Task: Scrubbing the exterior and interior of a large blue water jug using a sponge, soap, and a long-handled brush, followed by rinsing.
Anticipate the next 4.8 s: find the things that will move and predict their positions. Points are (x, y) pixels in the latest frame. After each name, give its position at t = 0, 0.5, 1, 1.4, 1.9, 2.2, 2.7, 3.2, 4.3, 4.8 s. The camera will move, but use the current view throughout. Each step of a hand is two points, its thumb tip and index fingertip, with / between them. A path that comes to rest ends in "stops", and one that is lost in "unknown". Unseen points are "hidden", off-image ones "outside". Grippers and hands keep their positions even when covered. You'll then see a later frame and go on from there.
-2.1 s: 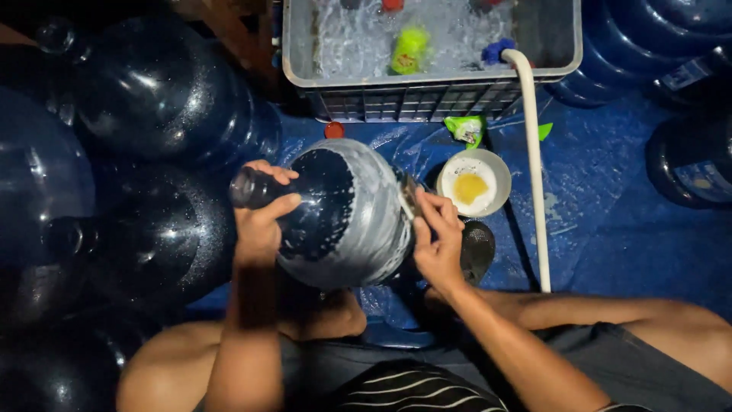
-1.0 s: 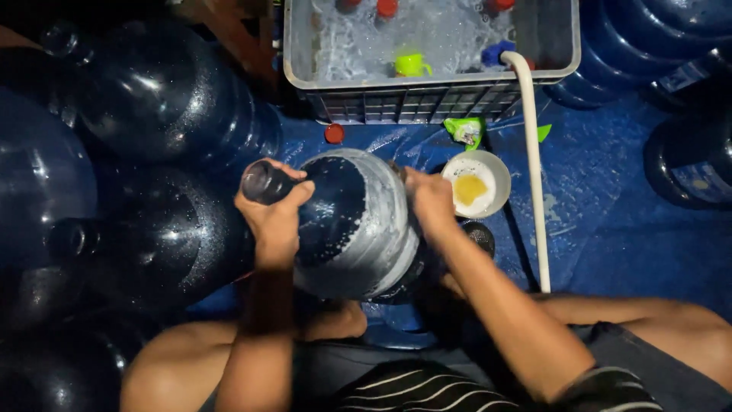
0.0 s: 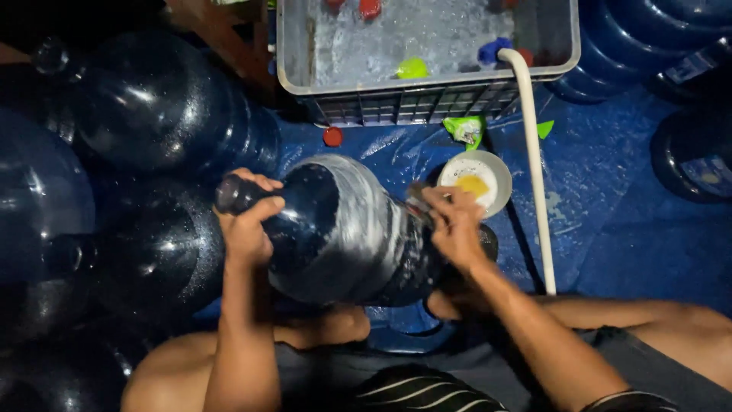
large blue water jug with red label: (341, 231) (338, 222) (323, 214) (323, 208) (323, 206) (325, 210) stops
small scrub brush: (419, 203) (468, 184) (407, 198) (392, 214) (379, 232) (415, 215) (398, 200) (386, 190) (406, 193) (389, 193)
left hand: (286, 202)/(253, 183) (278, 205)/(226, 165) (256, 172)/(222, 168) (245, 171)/(210, 168) (245, 165)/(215, 160) (254, 168)/(222, 160) (264, 174)/(234, 167) (263, 176)/(233, 168) (247, 170)/(218, 169) (255, 169)/(224, 164)
right hand: (433, 214)/(420, 195) (460, 195)/(469, 193) (411, 216)/(420, 185) (389, 231)/(387, 202) (386, 259)/(369, 232) (418, 234)/(419, 203) (400, 216)/(401, 184) (391, 204)/(387, 174) (413, 202)/(412, 181) (389, 211)/(395, 186)

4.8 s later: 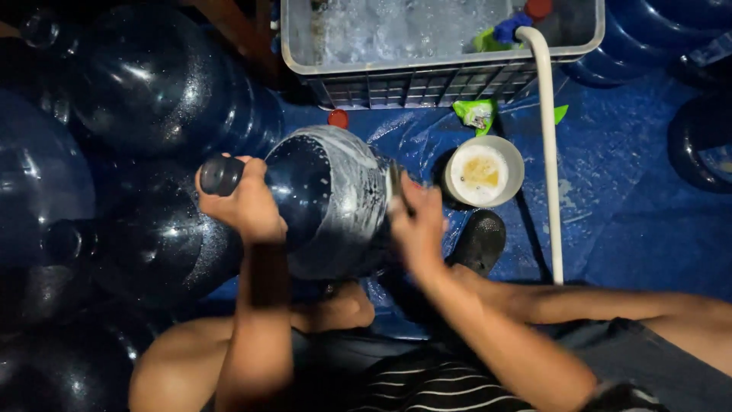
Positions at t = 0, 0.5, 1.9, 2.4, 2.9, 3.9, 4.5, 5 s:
large blue water jug with red label: (332, 204) (332, 203) (337, 208) (338, 220) (335, 215) (332, 217) (335, 217) (343, 210)
small scrub brush: (396, 185) (387, 224) (434, 210) (416, 187) (384, 243) (402, 196) (413, 196) (389, 241)
left hand: (258, 159)/(226, 154) (247, 157)/(216, 154) (254, 172)/(219, 173) (272, 189)/(239, 178) (260, 179)/(218, 169) (264, 185)/(230, 177) (272, 182)/(241, 168) (268, 176)/(239, 164)
right hand: (395, 203)/(401, 178) (380, 247)/(386, 214) (432, 226)/(436, 199) (423, 185)/(418, 182) (384, 270)/(384, 228) (409, 213)/(404, 188) (419, 206)/(415, 184) (399, 255)/(383, 241)

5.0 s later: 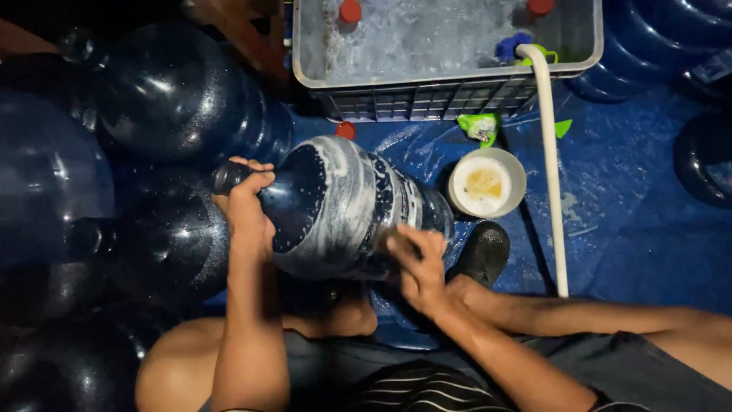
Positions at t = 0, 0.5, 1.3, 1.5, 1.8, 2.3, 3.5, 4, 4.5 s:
small scrub brush: (390, 241) (425, 207) (420, 194) (408, 240) (405, 175) (405, 221) (406, 172) (415, 198) (436, 205)
left hand: (274, 176)/(247, 165) (270, 182)/(241, 173) (265, 163)/(228, 162) (260, 175)/(237, 168) (280, 177)/(253, 167) (263, 170)/(238, 166) (286, 165)/(244, 161) (285, 164)/(247, 159) (297, 172)/(264, 158)
right hand: (400, 255)/(384, 241) (436, 227)/(420, 207) (419, 213)/(427, 185) (401, 266)/(410, 234) (413, 188)/(409, 166) (408, 242)/(405, 218) (415, 186)/(411, 165) (419, 223)/(416, 196) (442, 223)/(439, 193)

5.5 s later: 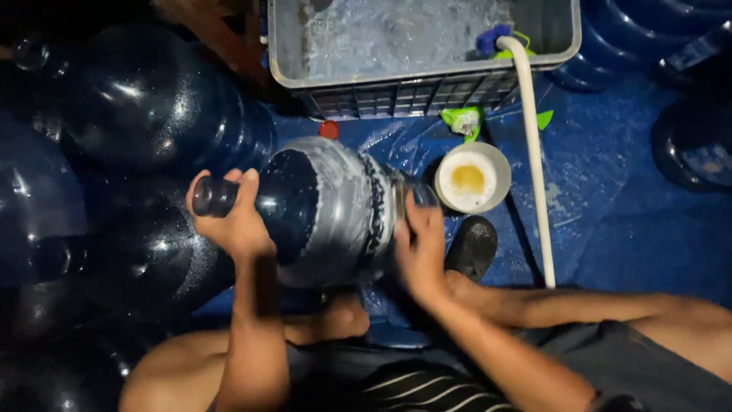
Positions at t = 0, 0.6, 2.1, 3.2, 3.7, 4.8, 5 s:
large blue water jug with red label: (329, 212) (334, 215) (336, 224) (340, 221) (341, 232) (415, 212) (408, 206)
small scrub brush: (406, 201) (401, 231) (402, 191) (391, 244) (443, 199) (529, 161) (506, 160)
left hand: (252, 170)/(204, 171) (254, 174)/(221, 170) (273, 185)/(244, 178) (267, 185)/(244, 174) (262, 200)/(229, 193) (270, 193)/(271, 188) (277, 193)/(275, 190)
right hand: (398, 224)/(408, 192) (409, 249)/(402, 226) (406, 208)/(401, 177) (388, 275)/(392, 232) (452, 203)/(451, 191) (515, 178)/(538, 140) (492, 177)/(516, 143)

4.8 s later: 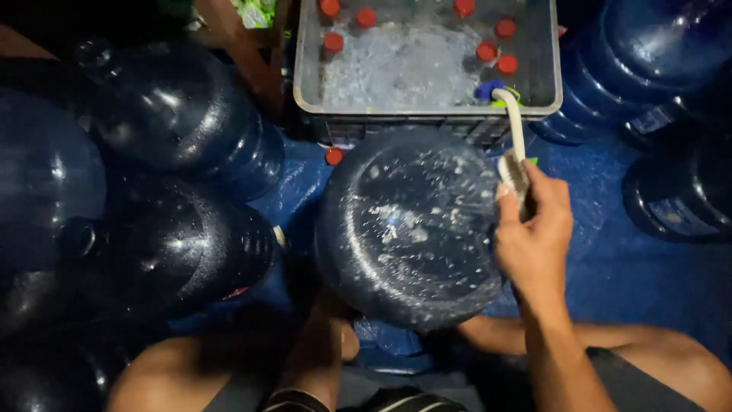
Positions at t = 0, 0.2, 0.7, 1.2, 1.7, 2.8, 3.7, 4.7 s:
large blue water jug with red label: (409, 227) (402, 222) (417, 211) (422, 230) (405, 227) (384, 222) (346, 202) (350, 209)
small scrub brush: (514, 181) (495, 180) (481, 171) (404, 177) (380, 248) (452, 197) (396, 270) (375, 258)
left hand: (279, 195)/(279, 192) (283, 198)/(281, 195) (374, 187)/(374, 154) (365, 214)/(365, 172) (319, 215)/(329, 174) (304, 196)/(315, 162) (376, 191)/(304, 139) (380, 191)/(302, 140)
right hand: (502, 195)/(521, 165) (482, 193)/(503, 167) (488, 199)/(488, 157) (426, 217)/(402, 169) (412, 277)/(362, 247) (472, 225)/(454, 198) (404, 293)/(398, 279) (391, 292)/(378, 256)

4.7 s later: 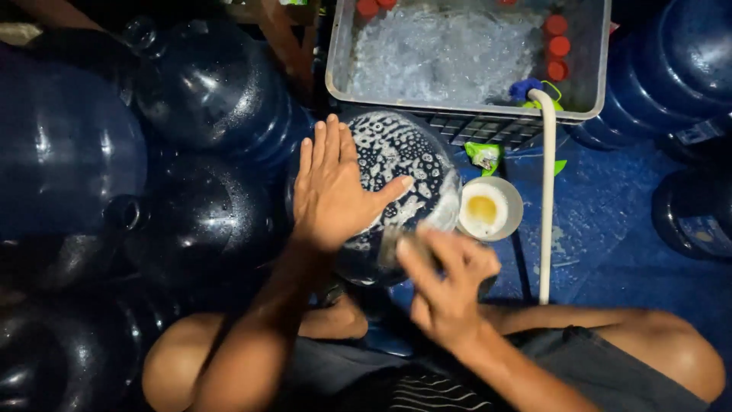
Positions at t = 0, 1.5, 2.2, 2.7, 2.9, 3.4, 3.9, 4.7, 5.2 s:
large blue water jug with red label: (375, 197) (374, 212) (361, 204) (366, 198) (365, 199) (370, 204) (379, 208) (371, 203) (372, 201)
small scrub brush: (396, 247) (429, 222) (458, 226) (404, 268) (454, 229) (424, 253) (444, 195) (452, 255) (423, 270)
left hand: (407, 182)/(335, 125) (394, 216)/(378, 145) (401, 195)/(381, 140) (407, 177)/(381, 128) (403, 177)/(377, 129) (411, 198)/(398, 147) (413, 199)/(424, 161) (402, 194)/(408, 153) (407, 186)/(417, 153)
right hand: (408, 281)/(399, 245) (458, 248)/(427, 216) (447, 239)/(469, 215) (396, 308)/(395, 267) (441, 243)/(461, 220) (432, 290)/(413, 252) (466, 231)/(435, 188) (443, 270)/(459, 247) (413, 292)/(412, 268)

